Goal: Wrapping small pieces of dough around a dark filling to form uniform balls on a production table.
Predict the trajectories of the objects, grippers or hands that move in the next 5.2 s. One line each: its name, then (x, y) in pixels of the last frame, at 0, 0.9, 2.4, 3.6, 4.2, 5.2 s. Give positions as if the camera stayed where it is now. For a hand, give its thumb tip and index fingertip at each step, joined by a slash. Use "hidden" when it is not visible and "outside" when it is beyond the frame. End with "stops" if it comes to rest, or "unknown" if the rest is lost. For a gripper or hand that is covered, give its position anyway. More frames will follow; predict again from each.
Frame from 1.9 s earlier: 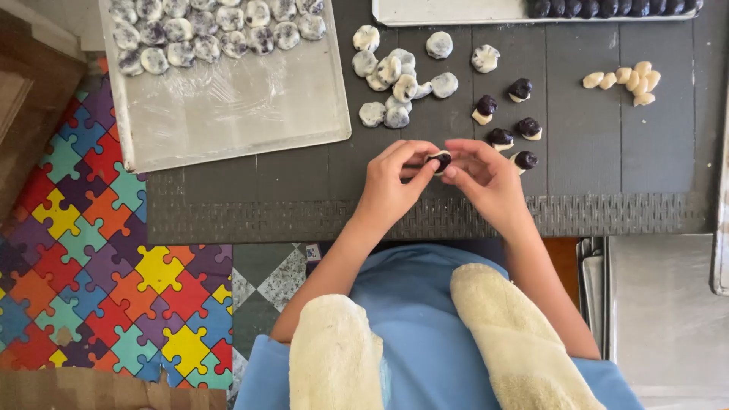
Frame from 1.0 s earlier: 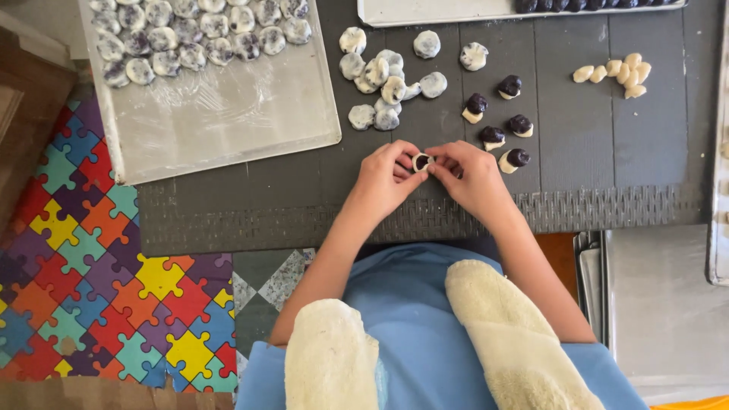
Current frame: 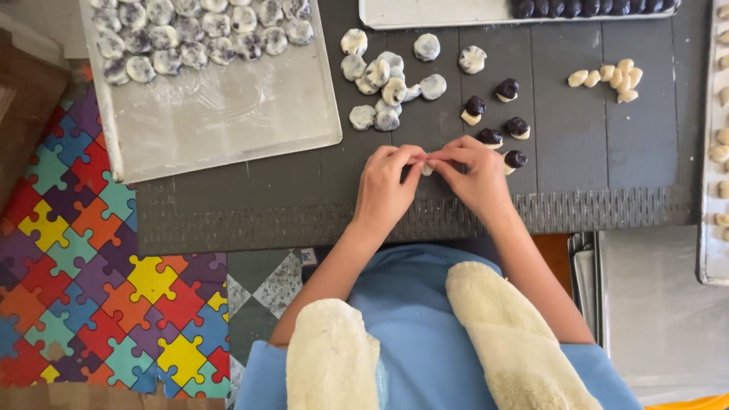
dough piece with dark filling: (427, 166) (427, 166) (385, 82) stops
dough piece with dark filling: (473, 110) (471, 109) (452, 124) (429, 164) (422, 159) (426, 157)
left hand: (420, 165)/(422, 161) (427, 173)/(422, 159) (435, 143)/(446, 124) (427, 174)/(428, 158) (419, 168)/(415, 145) (422, 154)/(420, 144)
right hand: (430, 164)/(430, 158) (479, 102)/(487, 117) (445, 142)/(446, 120) (429, 171)/(433, 160) (435, 173)/(433, 140) (428, 169)/(426, 145)

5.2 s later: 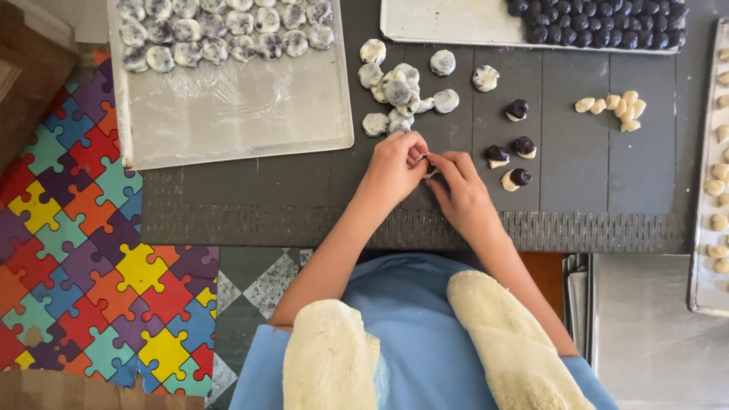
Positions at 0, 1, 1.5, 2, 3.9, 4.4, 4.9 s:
dough piece with dark filling: (428, 167) (427, 160) (434, 157) (429, 160) (467, 105) stops
dough piece with dark filling: (516, 110) (516, 110) (516, 110) (516, 110) (516, 110) (513, 111) (431, 163)
left hand: (425, 164)/(424, 155) (431, 173)/(428, 150) (434, 164)/(434, 140) (419, 178)/(431, 139) (37, 238)/(41, 263) (206, 147)/(228, 150) (429, 176)/(428, 155)
right hand: (430, 180)/(430, 156) (435, 164)/(431, 149) (437, 160)/(434, 151) (452, 147)/(454, 138) (524, 94)/(532, 92) (508, 119)/(521, 109) (432, 174)/(436, 154)

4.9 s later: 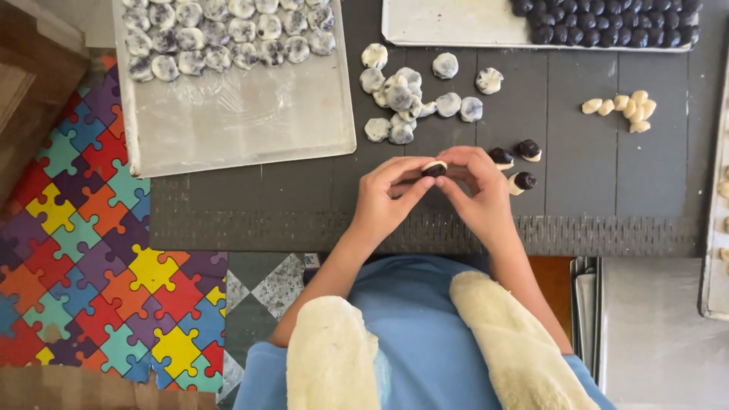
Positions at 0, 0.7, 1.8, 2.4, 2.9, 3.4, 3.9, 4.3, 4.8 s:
dough piece with dark filling: (434, 169) (431, 176) (426, 177) (429, 177) (423, 176) (427, 179) (439, 194) (439, 143) (439, 143)
dough piece with dark filling: (501, 158) (501, 158) (501, 158) (501, 158) (501, 158) (501, 158) (501, 158) (499, 178) (445, 202)
left hand: (432, 182)/(430, 160) (428, 185)/(429, 167) (426, 182)/(426, 167) (427, 181)/(430, 174) (423, 187)/(414, 151) (433, 188)/(422, 172) (444, 201)/(435, 187) (452, 174)/(447, 166) (449, 208)/(452, 191)
right hand: (435, 179)/(439, 159) (437, 179)/(441, 169) (437, 184)/(432, 173) (437, 181)/(434, 174) (438, 169)/(444, 170) (428, 184)/(458, 185) (509, 149)/(517, 146) (499, 194)/(505, 176) (450, 206)/(447, 188)

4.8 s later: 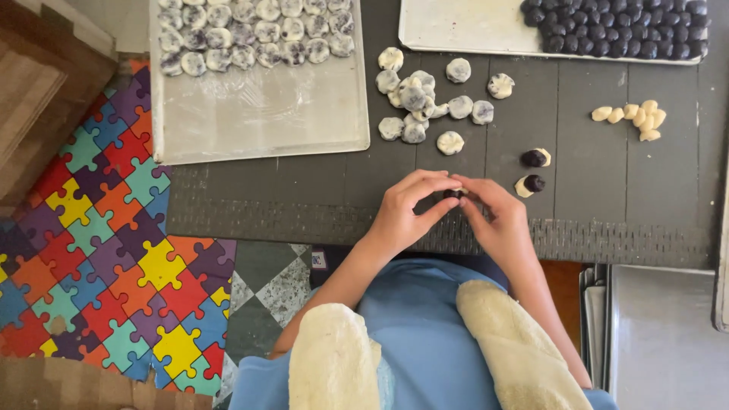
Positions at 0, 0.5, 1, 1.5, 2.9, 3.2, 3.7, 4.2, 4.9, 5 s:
dough piece with dark filling: (453, 194) (434, 208) (433, 197) (428, 194) (427, 181) (431, 178) (425, 175) (429, 179) (443, 87) (443, 87)
left hand: (457, 201)/(460, 183) (434, 214)/(431, 195) (429, 200)/(434, 186) (423, 190)/(425, 182) (429, 192)/(425, 169) (429, 180)/(432, 172) (432, 195)/(414, 148) (431, 175)/(426, 159) (449, 140)/(451, 129) (441, 148)/(448, 140)
right hand: (458, 201)/(455, 182) (445, 209)/(441, 188) (441, 197)/(447, 191) (436, 187)/(430, 177) (432, 187)/(429, 172) (433, 179)/(433, 173) (435, 178)/(452, 186) (437, 189)/(457, 193) (521, 169)/(542, 160) (523, 165)/(542, 156)

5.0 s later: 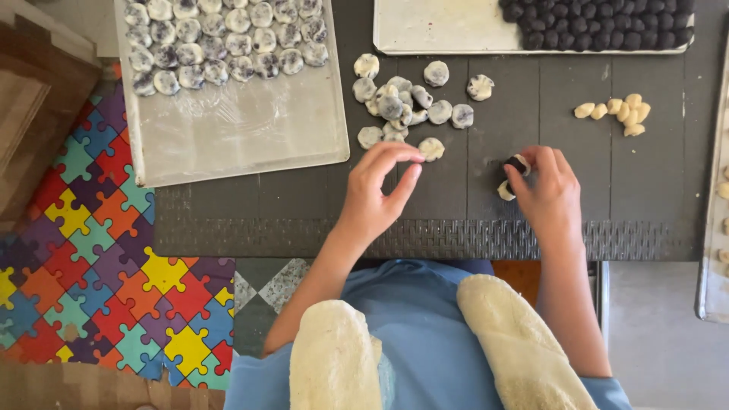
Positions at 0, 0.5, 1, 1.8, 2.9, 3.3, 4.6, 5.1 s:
dough piece with dark filling: (517, 165) (450, 186) (443, 185) (426, 192) (425, 186) (425, 185) (440, 112) (440, 112)
left hand: (418, 167)/(424, 159) (448, 198)/(451, 173) (444, 195)/(442, 175) (420, 192)/(422, 181) (423, 190)/(427, 184) (416, 189)/(423, 187) (465, 172)/(467, 151) (458, 199)/(467, 187)
right hand: (509, 168)/(527, 159) (454, 195)/(451, 168) (454, 189)/(449, 173) (432, 204)/(429, 193) (432, 191)/(429, 184) (430, 186)/(430, 180) (516, 193)/(515, 183) (508, 202)/(514, 183)

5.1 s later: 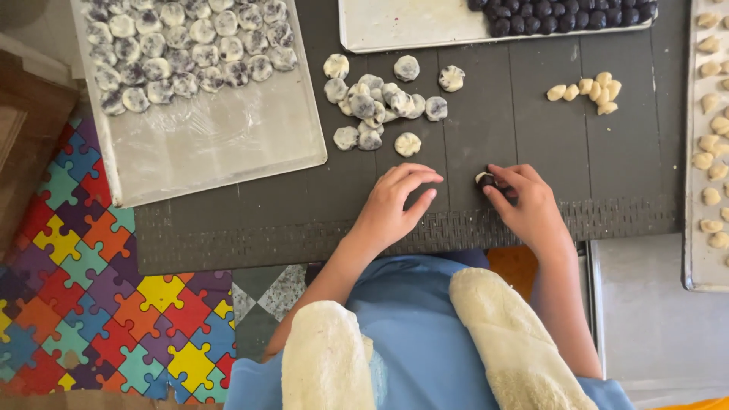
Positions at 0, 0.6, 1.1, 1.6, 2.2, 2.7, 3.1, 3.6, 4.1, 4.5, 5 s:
dough piece with dark filling: (485, 180) (460, 191) (439, 188) (422, 196) (406, 194) (403, 192) (407, 189) (407, 185) (406, 185) (403, 185) (408, 192)
left hand: (433, 193)/(441, 181) (452, 201)/(459, 176) (438, 197)/(437, 174) (418, 208)/(416, 176) (407, 197)/(403, 185) (401, 190)/(402, 182) (406, 190)/(401, 176) (408, 191)/(405, 176) (399, 186)/(402, 176) (417, 195)/(406, 176) (403, 177)/(400, 174)
right hand: (485, 191)/(490, 172) (467, 208)/(473, 174) (447, 196)/(448, 176) (432, 193)/(428, 182) (411, 195)/(408, 182) (411, 197)/(408, 193) (413, 202)/(410, 188) (412, 187)/(408, 180) (411, 187)/(410, 183) (404, 191)/(437, 195) (405, 194)/(440, 198)

